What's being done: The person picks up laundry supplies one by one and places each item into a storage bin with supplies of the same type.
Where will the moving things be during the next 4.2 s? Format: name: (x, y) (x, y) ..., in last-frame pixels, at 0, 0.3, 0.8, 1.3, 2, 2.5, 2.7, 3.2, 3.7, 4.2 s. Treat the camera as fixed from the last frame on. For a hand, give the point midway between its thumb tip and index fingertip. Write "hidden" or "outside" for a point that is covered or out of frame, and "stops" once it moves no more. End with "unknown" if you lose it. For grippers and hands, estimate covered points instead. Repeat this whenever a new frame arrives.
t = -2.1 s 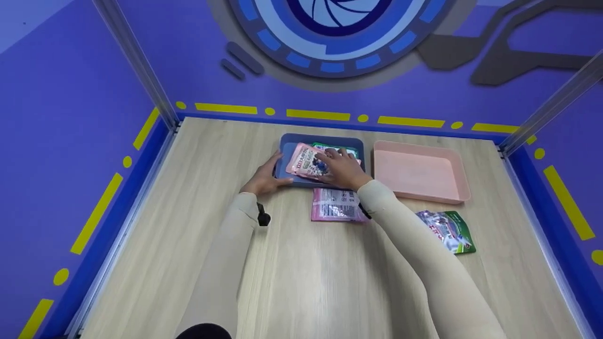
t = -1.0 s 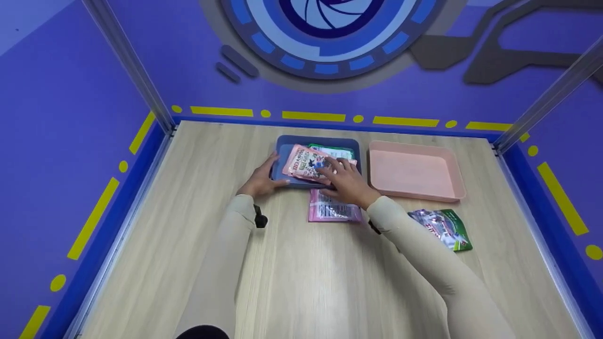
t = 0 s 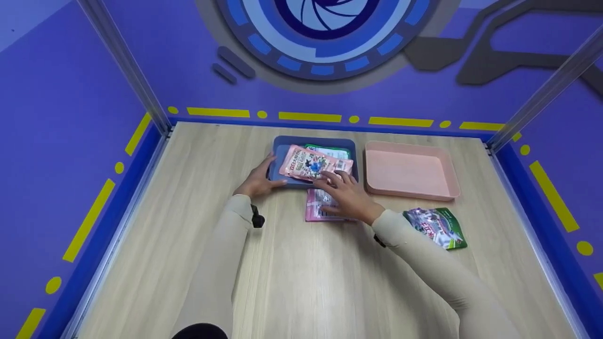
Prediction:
right hand: (320, 199) (321, 204) (320, 210) (323, 210) (323, 213) (324, 215) (325, 216) stops

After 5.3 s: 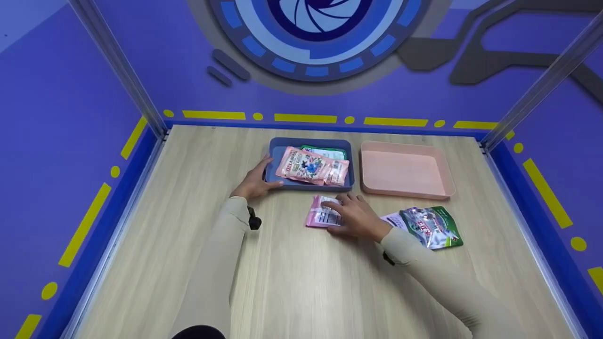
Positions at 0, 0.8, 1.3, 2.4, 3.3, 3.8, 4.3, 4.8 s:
pink-purple detergent pouch with barcode: (329, 213) (329, 212) (329, 212) (331, 212) (335, 209) (337, 206) (337, 203) (337, 199)
right hand: (327, 220) (329, 219) (329, 219) (331, 219) (335, 216) (337, 214) (338, 211) (339, 207)

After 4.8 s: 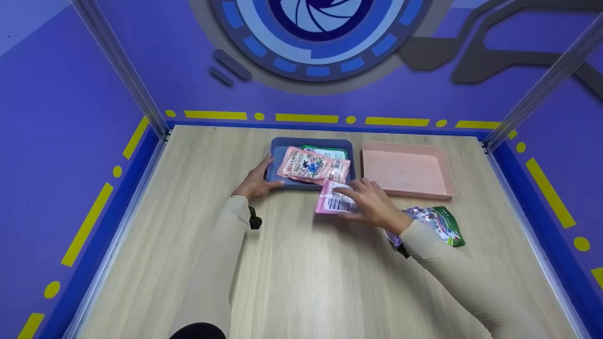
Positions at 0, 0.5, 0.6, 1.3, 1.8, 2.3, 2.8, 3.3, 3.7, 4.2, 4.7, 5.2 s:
pink-purple detergent pouch with barcode: (338, 199) (337, 195) (336, 194) (335, 187) (335, 181) (334, 175) (333, 167) (330, 160) (327, 155) (326, 154) (324, 151) (321, 147)
right hand: (340, 207) (338, 202) (338, 201) (337, 195) (336, 189) (336, 182) (334, 175) (330, 168) (328, 163) (327, 162) (325, 158) (321, 155)

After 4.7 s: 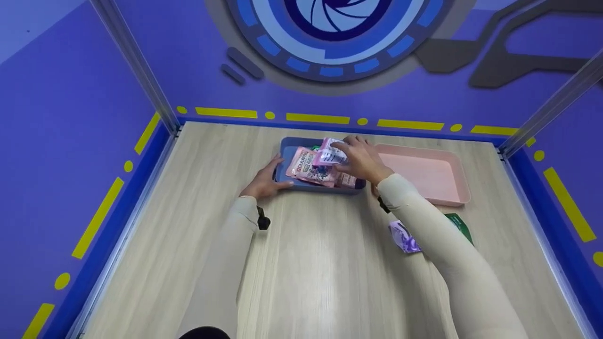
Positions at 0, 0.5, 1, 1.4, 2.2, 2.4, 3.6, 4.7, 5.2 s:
right hand: (335, 161) (331, 157) (328, 156) (328, 162) (328, 162) (328, 162) (341, 165) (374, 194) (395, 209)

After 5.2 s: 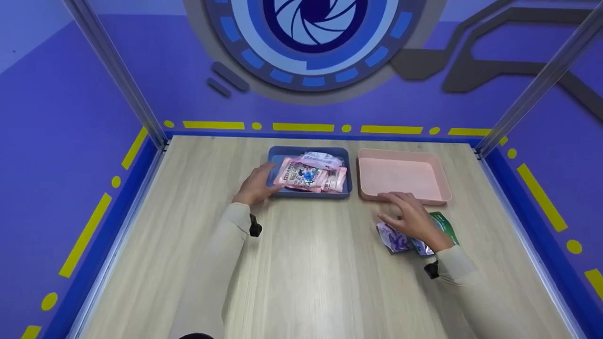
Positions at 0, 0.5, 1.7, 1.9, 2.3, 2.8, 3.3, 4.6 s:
left hand: (284, 178) (310, 171) (370, 189) stops
right hand: (381, 210) (394, 223) (411, 234) (411, 237) (413, 241) (416, 242) (419, 245) unknown

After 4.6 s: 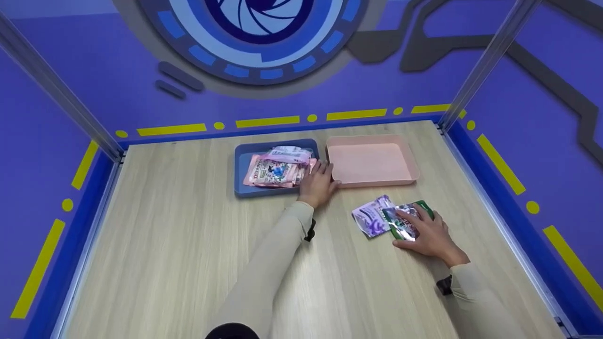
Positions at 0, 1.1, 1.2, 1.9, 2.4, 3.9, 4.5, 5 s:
green foil detergent pouch: hidden (410, 220) (410, 219) (411, 219) (413, 218) (422, 203) (422, 199) (422, 196)

